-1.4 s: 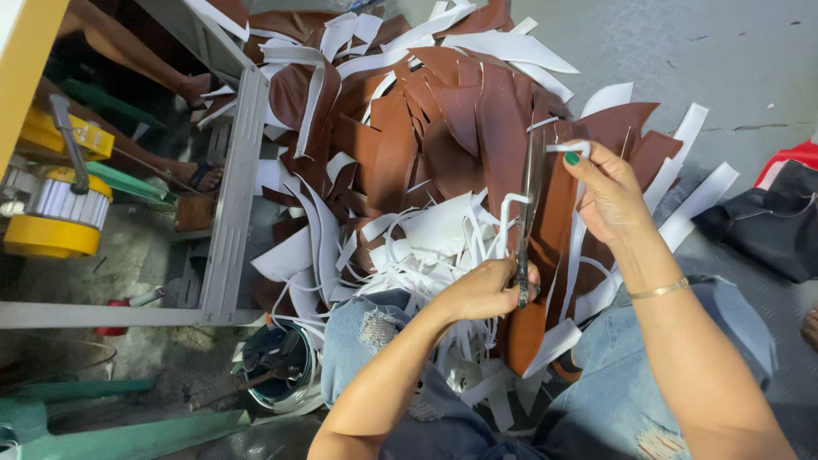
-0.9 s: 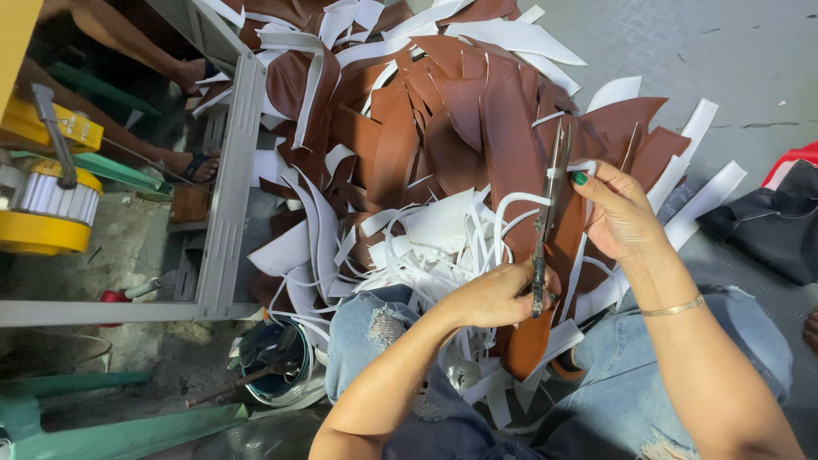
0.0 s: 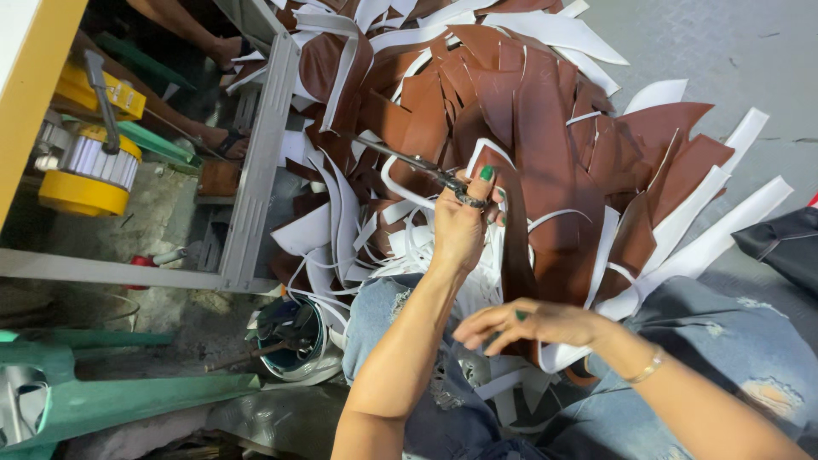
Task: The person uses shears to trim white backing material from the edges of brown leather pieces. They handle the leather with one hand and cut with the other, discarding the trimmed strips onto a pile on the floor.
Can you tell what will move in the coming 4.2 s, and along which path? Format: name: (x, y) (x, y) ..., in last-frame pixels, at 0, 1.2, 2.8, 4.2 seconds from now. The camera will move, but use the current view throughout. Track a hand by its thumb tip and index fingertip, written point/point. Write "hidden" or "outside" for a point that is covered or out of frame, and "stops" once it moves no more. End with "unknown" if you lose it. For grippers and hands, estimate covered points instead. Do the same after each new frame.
large metal shears: (441, 178) (580, 281) (472, 186) (516, 323)
brown leather strip with white backing: (514, 236) (653, 167) (724, 79) (531, 210)
left hand: (487, 177)/(491, 184) (573, 367)/(600, 359) (500, 185)/(512, 197) (513, 382)/(535, 395)
right hand: (534, 319)/(477, 335) (669, 169)/(672, 143) outside (533, 230)/(522, 229)

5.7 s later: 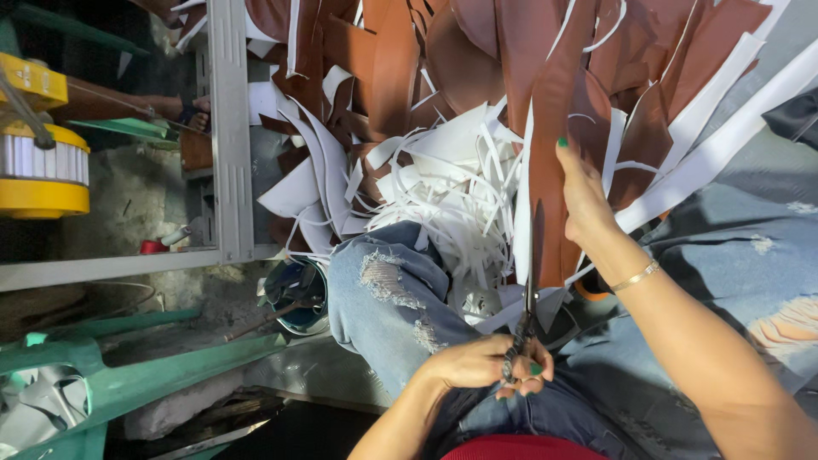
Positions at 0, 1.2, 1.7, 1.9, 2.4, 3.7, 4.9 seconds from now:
large metal shears: (529, 307) (522, 290) (523, 305) (530, 296) (534, 306) (524, 269) (525, 280)
brown leather strip with white backing: (550, 153) (538, 171) (547, 182) (544, 181) (547, 176) (535, 166) (529, 175)
long white backing offcut: (523, 211) (504, 264) (509, 274) (506, 279) (509, 284) (451, 267) (428, 273)
left hand: (530, 376)/(547, 378) (521, 362)/(536, 371) (521, 366)/(544, 366) (528, 367)/(541, 375) (532, 372)/(553, 381) (525, 341)/(541, 347) (520, 355)/(530, 368)
right hand: (562, 147)/(549, 147) (548, 175)/(526, 184) (571, 155)/(550, 157) (559, 155)/(542, 148) (564, 155)/(539, 169) (550, 180)/(535, 167) (549, 161)/(533, 168)

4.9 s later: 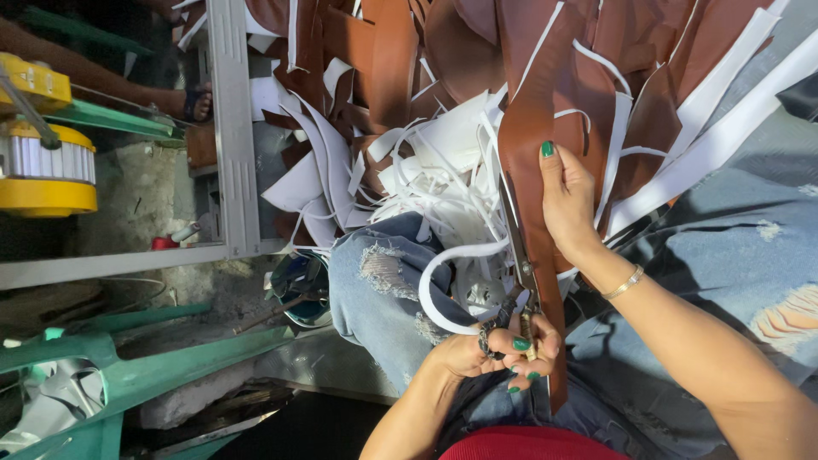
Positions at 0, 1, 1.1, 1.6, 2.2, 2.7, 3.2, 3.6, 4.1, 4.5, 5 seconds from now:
large metal shears: (525, 275) (519, 260) (520, 274) (529, 273) (526, 279) (524, 278) (523, 278) (525, 276) (516, 268) (466, 221) (513, 238)
brown leather strip with white backing: (527, 166) (521, 163) (522, 171) (542, 156) (549, 150) (545, 157) (544, 157) (538, 153) (550, 160) (560, 145) (585, 169)
long white backing offcut: (428, 271) (409, 267) (424, 274) (478, 312) (485, 318) (480, 320) (465, 317) (465, 321) (459, 294) (406, 305) (406, 305)
left hand: (522, 352)/(534, 364) (530, 336)/(547, 340) (537, 340)/(550, 341) (537, 352)/(560, 345) (532, 351)/(541, 342) (540, 358)/(552, 346) (528, 356)/(550, 356) (535, 358)/(558, 351) (520, 336)/(532, 349) (505, 240)/(521, 232) (541, 287)/(534, 277)
right hand: (546, 151)/(531, 158) (539, 164)/(526, 166) (552, 143)/(534, 148) (559, 136)/(548, 160) (567, 138)/(549, 149) (567, 143)/(550, 147) (564, 143)/(560, 173) (555, 145)/(563, 179) (571, 147)/(551, 151) (584, 133)/(568, 133) (596, 116)/(577, 87)

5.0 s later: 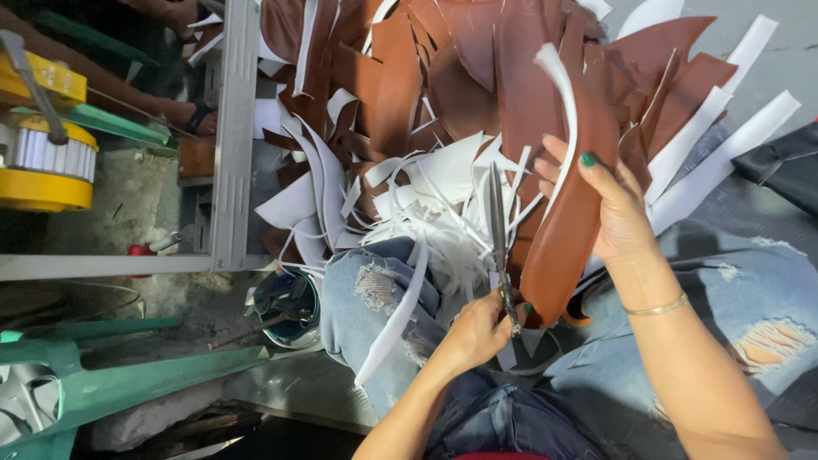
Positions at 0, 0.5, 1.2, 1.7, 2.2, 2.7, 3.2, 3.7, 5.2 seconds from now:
large metal shears: (501, 262) (511, 312) (530, 309) (523, 307) (531, 310) (539, 302) (528, 291) (512, 276) (525, 286)
brown leather strip with white backing: (573, 204) (586, 207) (594, 176) (597, 165) (576, 173) (564, 177) (545, 178) (524, 177) (543, 177)
left hand: (523, 309)/(516, 301) (491, 386)/(500, 365) (515, 379)/(526, 370) (507, 366)/(524, 354) (521, 378)/(536, 366) (528, 396)/(554, 394) (512, 380)/(545, 384) (507, 357)/(533, 357) (529, 367)/(542, 373)
right hand: (587, 159)/(571, 134) (610, 168)/(584, 151) (594, 181)/(570, 167) (595, 184)/(593, 154) (584, 190)/(574, 168) (578, 188)/(559, 185) (557, 189)/(542, 197) (534, 209)/(520, 198) (554, 193)/(555, 212)

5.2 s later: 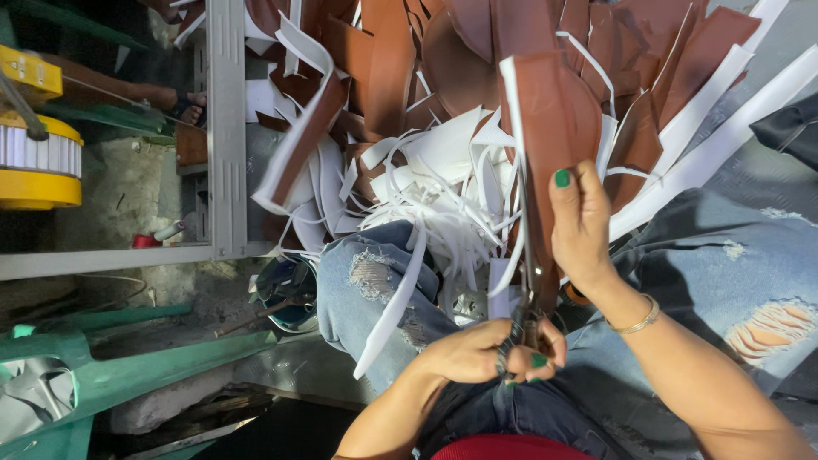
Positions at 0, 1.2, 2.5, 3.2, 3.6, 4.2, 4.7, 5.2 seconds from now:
large metal shears: (529, 279) (493, 232) (448, 210) (456, 184) (402, 112) (479, 112) (404, 116) (392, 144)
brown leather strip with white backing: (547, 160) (501, 168) (480, 194) (515, 189) (616, 90) hidden hidden hidden
stitched brown leather strip with white backing: (307, 128) (307, 128) (307, 128) (307, 128) (307, 128) (307, 128) (228, 86) outside
left hand: (535, 365)/(549, 367) (511, 312)/(532, 307) (473, 292)/(498, 280) (476, 253)/(495, 251) (430, 99)/(444, 127) (518, 154)/(534, 175) (450, 148)/(465, 167) (443, 179)/(456, 200)
right hand: (559, 177)/(560, 197) (516, 202)/(528, 212) (497, 230)/(521, 228) (527, 218)/(547, 219) (630, 88)/(639, 109) (464, 83)/(477, 79) (340, 134)/(351, 133) outside

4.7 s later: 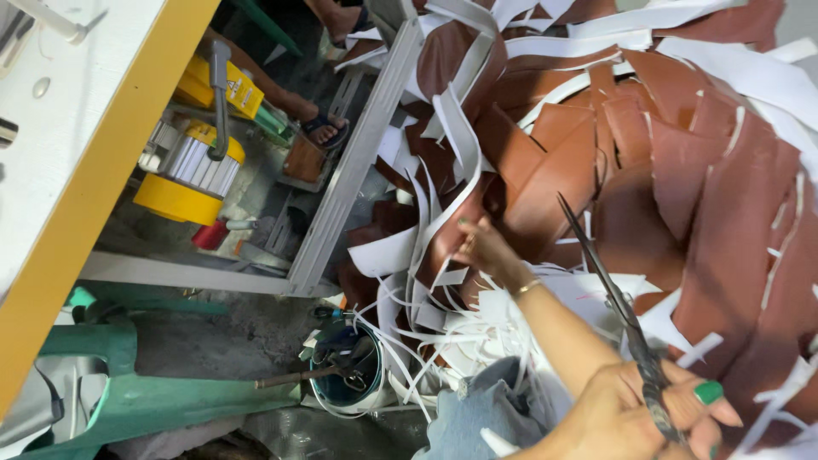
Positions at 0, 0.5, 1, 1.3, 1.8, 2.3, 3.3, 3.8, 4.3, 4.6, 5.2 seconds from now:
large metal shears: (626, 313) (602, 341) outside outside outside outside outside outside outside outside outside
stitched brown leather strip with white backing: (458, 224) outside outside outside outside outside outside outside outside outside outside
left hand: (700, 399)/(710, 427) (667, 423)/(666, 444) outside outside outside outside outside outside outside outside outside
right hand: (460, 223)/(468, 223) outside outside outside outside outside outside outside outside outside outside

